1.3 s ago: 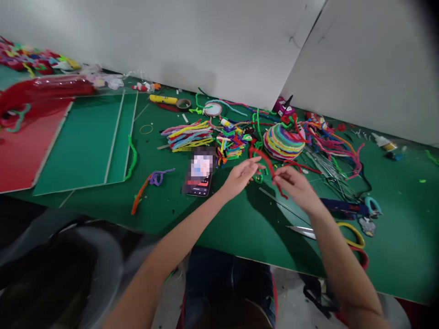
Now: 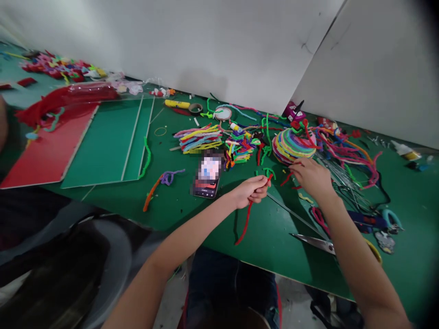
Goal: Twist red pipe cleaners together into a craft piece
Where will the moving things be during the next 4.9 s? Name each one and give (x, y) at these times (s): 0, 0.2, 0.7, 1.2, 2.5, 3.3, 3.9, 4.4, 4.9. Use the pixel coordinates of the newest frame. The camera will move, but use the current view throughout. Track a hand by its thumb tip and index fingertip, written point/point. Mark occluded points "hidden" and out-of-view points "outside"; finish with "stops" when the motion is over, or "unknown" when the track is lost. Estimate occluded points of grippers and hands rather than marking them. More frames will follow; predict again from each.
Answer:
red pipe cleaner: hidden hidden hidden (309, 151) (281, 200) (282, 210) (279, 214) stops
left hand: (268, 177)/(267, 184) (269, 179)/(268, 187) (268, 180)/(267, 186) (266, 178)/(266, 184) (272, 180)/(271, 181) (278, 189)/(278, 192) (274, 182)/(271, 191) (273, 182)/(265, 190) (274, 184)/(270, 186)
right hand: (292, 169)/(288, 166) (296, 168)/(292, 165) (295, 171)/(290, 168) (320, 158)/(314, 154) (274, 180)/(276, 174) (276, 186)/(281, 186) (277, 186)/(275, 185) stops

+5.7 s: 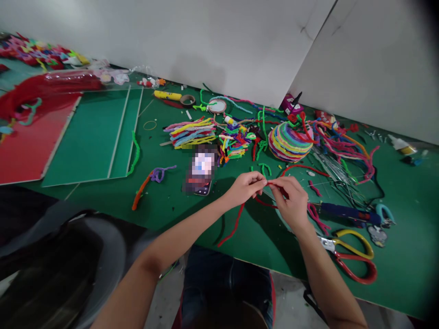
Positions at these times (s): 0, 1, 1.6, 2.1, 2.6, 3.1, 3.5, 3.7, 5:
red pipe cleaner: (241, 209) (232, 215) (233, 210) (234, 215) (225, 203) (217, 191) (234, 240) (228, 262) (261, 197)
red pipe cleaner: (272, 206) (283, 192) (273, 190) (282, 191) (277, 197) (274, 197) (275, 194) (268, 206) (300, 202)
left hand: (270, 181)/(265, 187) (268, 187)/(267, 189) (268, 187)/(263, 192) (267, 187)/(265, 191) (269, 190)/(267, 191) (268, 194)/(267, 199) (257, 218)/(255, 219) (256, 231)/(254, 236) (247, 184)/(256, 180)
right hand: (272, 185)/(267, 183) (271, 192)/(269, 190) (274, 192)/(270, 191) (270, 190)/(271, 192) (272, 188)/(270, 197) (272, 190)/(269, 194) (266, 219)/(264, 221) (262, 233)/(260, 234) (289, 195)/(285, 198)

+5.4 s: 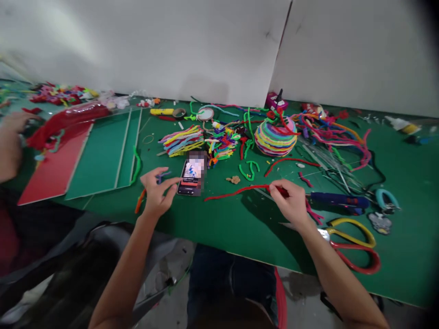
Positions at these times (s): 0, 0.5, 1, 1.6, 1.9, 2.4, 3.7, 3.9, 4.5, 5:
red pipe cleaner: (237, 192) (236, 194) (264, 173) (230, 176) (230, 177) (257, 256) (209, 192) (224, 174) (213, 187) (218, 175)
red pipe cleaner: (283, 191) (280, 192) (274, 188) (263, 211) (264, 212) (270, 185) (265, 183) (272, 182) (265, 212) (264, 204)
left hand: (176, 183)/(181, 178) (182, 184)/(189, 180) (258, 173)/(264, 164) (252, 190)/(263, 194) (253, 191)/(262, 195) (264, 189)/(261, 200) (261, 182)/(256, 187) (263, 182)/(257, 189) (257, 192)/(258, 190) (259, 186)/(259, 186)
right hand: (271, 187)/(269, 191) (273, 190)/(272, 193) (276, 175)/(273, 179) (264, 185)/(266, 193) (263, 189)/(263, 193) (264, 195)/(262, 198) (262, 191)/(261, 195) (262, 191)/(260, 193) (265, 190)/(262, 195) (264, 186)/(261, 190)

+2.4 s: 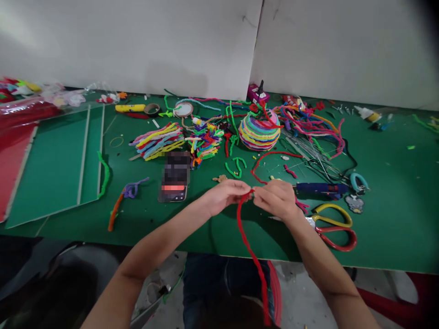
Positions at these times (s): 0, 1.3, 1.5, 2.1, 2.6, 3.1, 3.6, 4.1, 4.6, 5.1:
red pipe cleaner: (252, 256) (195, 197) (210, 175) (200, 190) (204, 176) (219, 162) (215, 157) (225, 163) (215, 84) (213, 90)
red pipe cleaner: (259, 181) (254, 179) (261, 178) (257, 209) (254, 201) (263, 191) (264, 189) (265, 185) (266, 181) (254, 147)
left hand: (254, 187)/(252, 198) (249, 180)/(245, 185) (252, 179)/(246, 186) (246, 190)/(248, 188) (248, 183)/(248, 183) (249, 184)/(247, 191) (248, 185)/(245, 188) (245, 185)/(239, 187) (253, 151)/(251, 155) (249, 148)/(246, 153)
right hand: (254, 192)/(252, 195) (252, 188)/(251, 192) (251, 188)/(250, 190) (255, 187)/(251, 192) (253, 183)/(251, 187) (252, 186)/(249, 189) (251, 187)/(248, 185) (250, 191)/(243, 189) (258, 155)/(252, 161) (253, 149)/(254, 159)

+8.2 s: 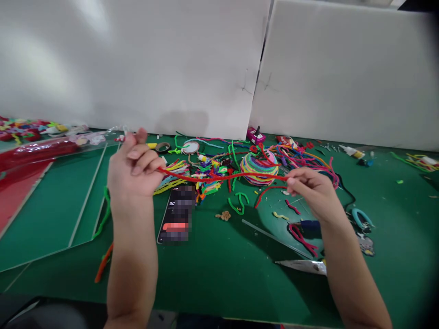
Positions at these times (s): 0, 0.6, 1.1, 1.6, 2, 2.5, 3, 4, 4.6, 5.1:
red pipe cleaner: (175, 175) (234, 213) (250, 214) (216, 180) (218, 177) (217, 177) (217, 174) (218, 175) (220, 156) (236, 147)
red pipe cleaner: (264, 176) (283, 229) (269, 227) (228, 180) (231, 181) (231, 186) (232, 185) (233, 185) (235, 173) (244, 172)
left hand: (128, 132)/(138, 127) (245, 168)/(251, 175) (256, 181)/(263, 182) (185, 157)/(189, 157) (193, 157)/(189, 159) (190, 149)/(186, 153) (192, 147)/(189, 152) (191, 148)/(188, 152) (198, 140)/(214, 141) (247, 173)/(248, 168)
right hand: (288, 179)/(287, 181) (279, 180)/(274, 185) (256, 188)/(257, 192) (246, 192)/(246, 196) (260, 180)/(255, 193) (246, 190)/(248, 199) (245, 190)/(246, 194) (245, 191)/(248, 193) (248, 186)/(252, 187) (251, 184)/(255, 185)

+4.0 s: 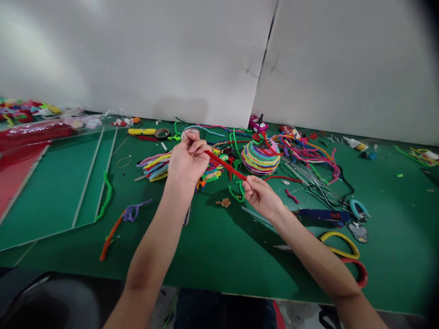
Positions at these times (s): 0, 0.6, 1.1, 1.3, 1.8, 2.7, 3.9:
red pipe cleaner: (219, 161) (222, 141) (239, 133) (233, 131) (230, 137) (268, 172) (249, 183)
red pipe cleaner: (235, 172) (237, 160) (246, 159) (244, 159) (243, 165) (233, 200) (229, 192)
left hand: (192, 133)/(189, 135) (199, 123)/(216, 126) (250, 159)/(250, 155) (250, 158)/(248, 157) (245, 151)/(242, 152) (252, 194)/(249, 193) (241, 188)/(241, 191)
right hand: (247, 178)/(249, 180) (249, 174)/(253, 175) (253, 171)/(257, 172) (250, 173)/(254, 174) (247, 176)/(251, 178) (254, 185)/(248, 187) (256, 187)/(246, 187)

